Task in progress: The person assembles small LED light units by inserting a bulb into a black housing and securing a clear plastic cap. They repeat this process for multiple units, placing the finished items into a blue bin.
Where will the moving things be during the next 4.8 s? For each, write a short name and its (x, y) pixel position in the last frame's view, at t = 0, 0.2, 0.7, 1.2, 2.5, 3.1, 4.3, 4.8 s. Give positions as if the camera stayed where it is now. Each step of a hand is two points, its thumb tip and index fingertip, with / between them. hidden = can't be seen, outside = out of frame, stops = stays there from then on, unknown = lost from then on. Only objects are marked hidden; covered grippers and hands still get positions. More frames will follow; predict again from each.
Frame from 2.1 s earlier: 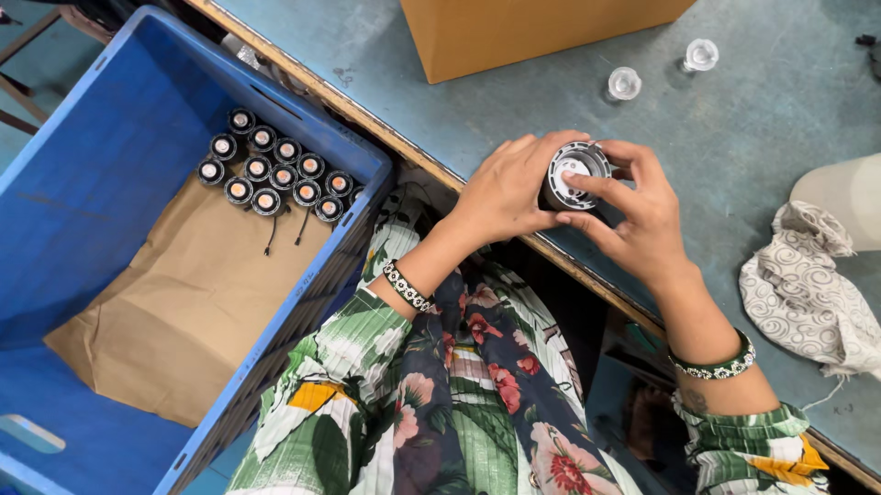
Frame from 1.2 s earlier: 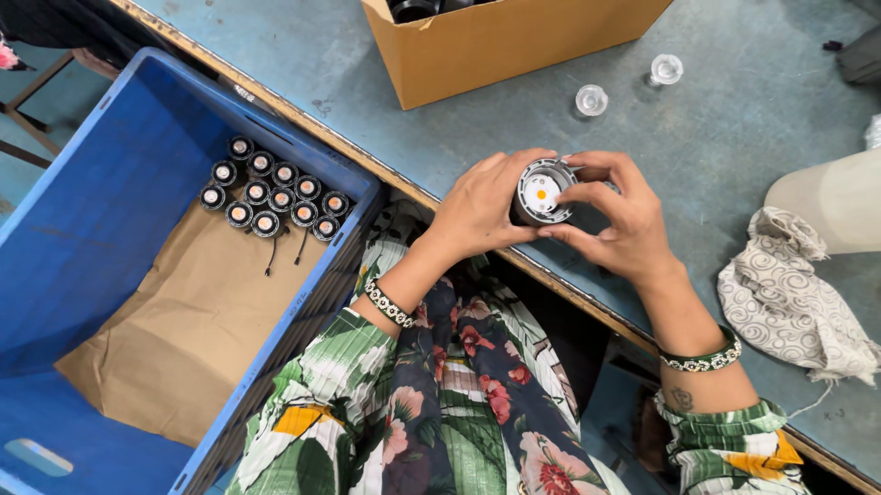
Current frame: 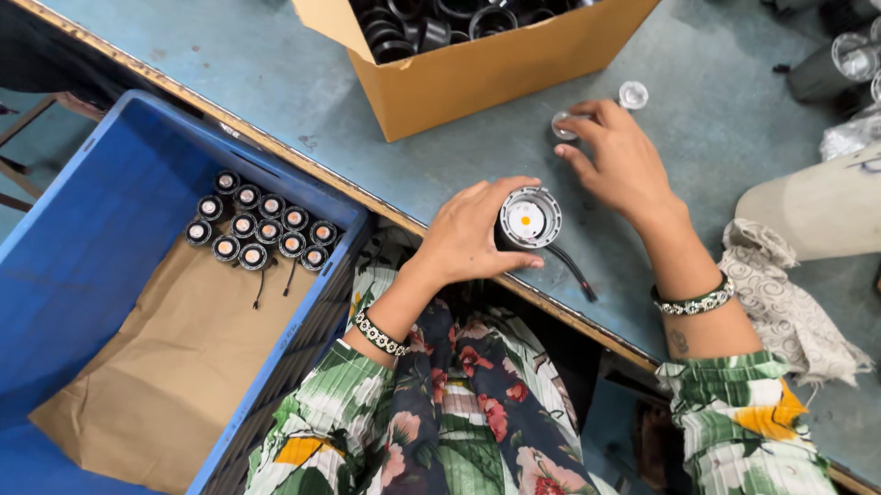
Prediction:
clear plastic lens cap: (564, 125) (563, 132) (555, 141) (562, 135) (535, 216) stops
right hand: (559, 153)/(558, 125) (560, 154)/(558, 136) (552, 147)/(565, 139) (556, 150)/(565, 116) (544, 243)/(524, 202) (608, 442)/(599, 452) (618, 389)/(586, 357) unknown

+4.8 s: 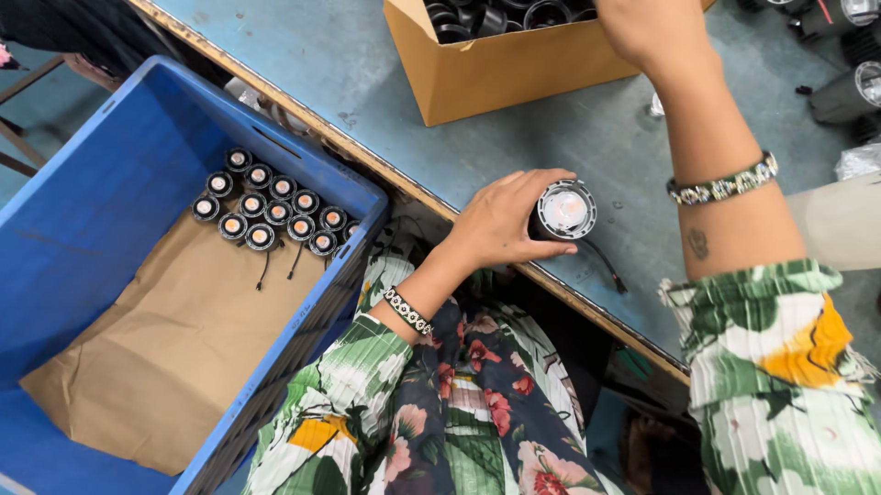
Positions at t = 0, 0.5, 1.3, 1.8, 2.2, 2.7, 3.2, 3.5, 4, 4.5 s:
black plastic retaining ring: hidden hidden (657, 221) (626, 201) (590, 202) (580, 204) (581, 206) (584, 203) (592, 206) (591, 206)

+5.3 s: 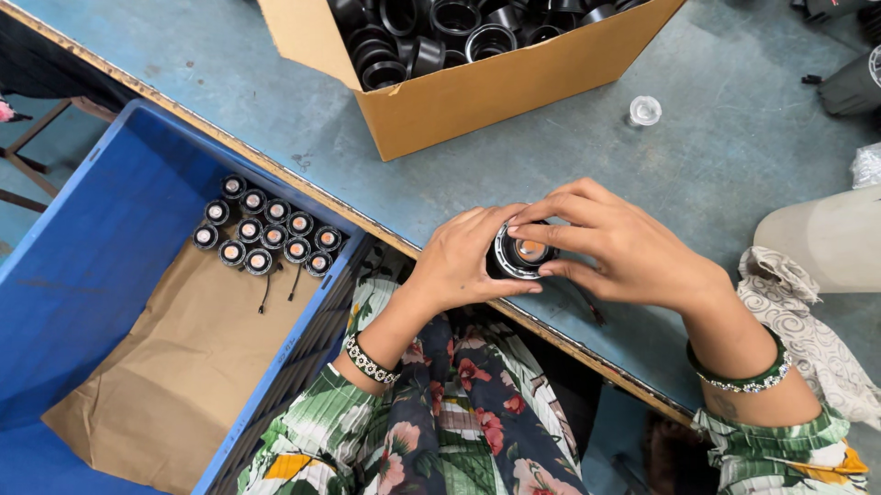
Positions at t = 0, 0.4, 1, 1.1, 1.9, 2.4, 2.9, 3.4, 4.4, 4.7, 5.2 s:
right hand: (547, 275)/(521, 238) (542, 276)/(516, 235) (543, 274)/(509, 235) (541, 273)/(508, 236) (538, 279)/(537, 253) (539, 276)/(528, 252) (539, 282)/(511, 240) (533, 282)/(511, 239) (532, 284)/(512, 242) (526, 293)/(511, 235) (537, 280)/(512, 240)

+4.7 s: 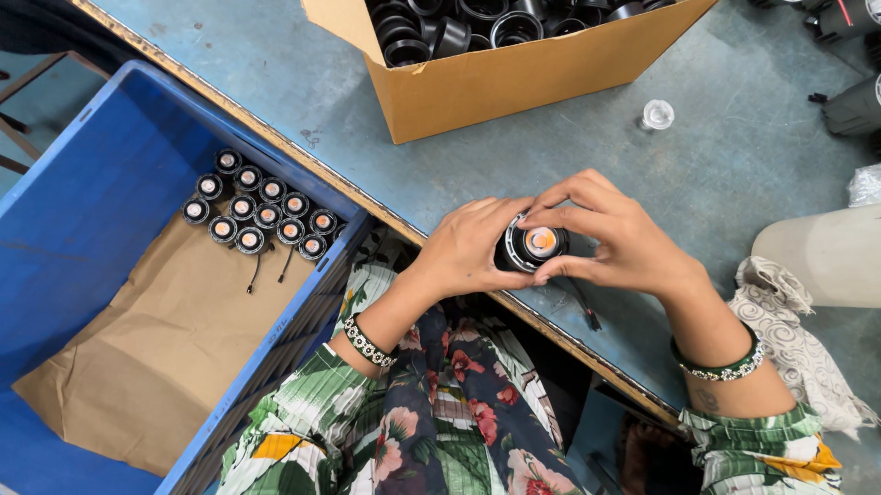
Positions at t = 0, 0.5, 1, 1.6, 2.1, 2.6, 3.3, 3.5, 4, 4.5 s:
black plastic retaining ring: (541, 239) (541, 239) (544, 238) (564, 231) (554, 234) (546, 236) (538, 236) stops
left hand: (538, 281)/(533, 200) (541, 281)/(534, 201) (544, 279)/(535, 200) (553, 272)/(549, 193) (550, 275)/(543, 194) (544, 277)/(539, 199) (535, 277)/(532, 200) stops
right hand: (542, 282)/(531, 222) (553, 269)/(532, 227) (560, 276)/(539, 210) (591, 254)/(567, 209) (568, 264)/(543, 224) (551, 272)/(530, 223) (550, 270)/(549, 249) (549, 270)/(546, 248) (548, 268)/(538, 242) (541, 264)/(526, 227)

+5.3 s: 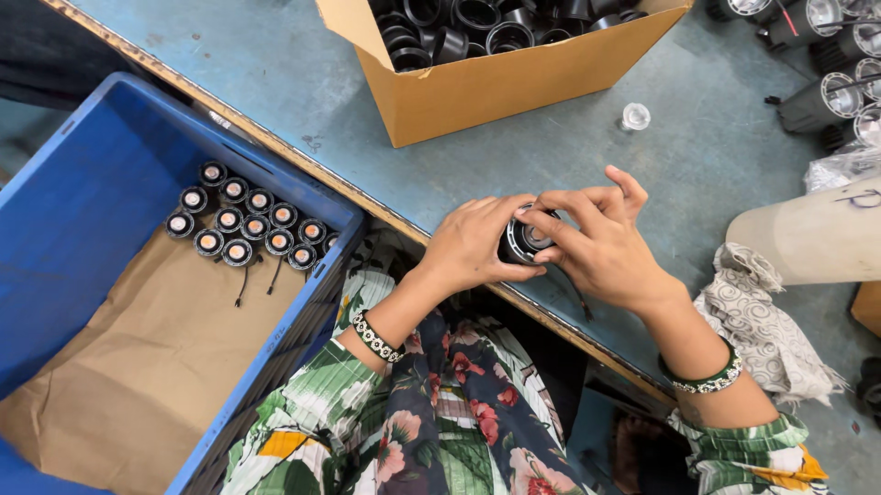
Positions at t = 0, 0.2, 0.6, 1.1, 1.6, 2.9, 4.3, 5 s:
right hand: (535, 254)/(522, 217) (541, 265)/(531, 213) (550, 261)/(529, 218) (570, 268)/(528, 224) (552, 271)/(529, 218) (561, 257)/(533, 221) (561, 259)/(531, 221) (554, 263)/(539, 215)

